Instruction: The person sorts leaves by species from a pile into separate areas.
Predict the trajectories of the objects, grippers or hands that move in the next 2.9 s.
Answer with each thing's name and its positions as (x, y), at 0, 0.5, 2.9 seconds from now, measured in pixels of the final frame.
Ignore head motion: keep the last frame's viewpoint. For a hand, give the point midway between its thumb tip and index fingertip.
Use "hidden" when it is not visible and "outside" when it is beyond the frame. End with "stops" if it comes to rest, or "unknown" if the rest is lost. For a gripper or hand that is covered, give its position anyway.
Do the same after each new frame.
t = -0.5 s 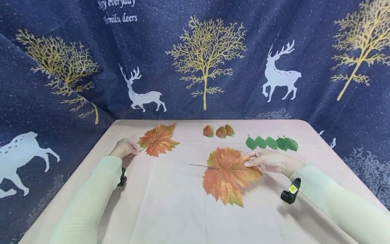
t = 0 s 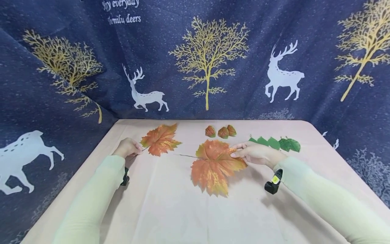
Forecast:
large orange maple leaf: (216, 166) (199, 154) hidden
right hand: (230, 154) (212, 146) unknown

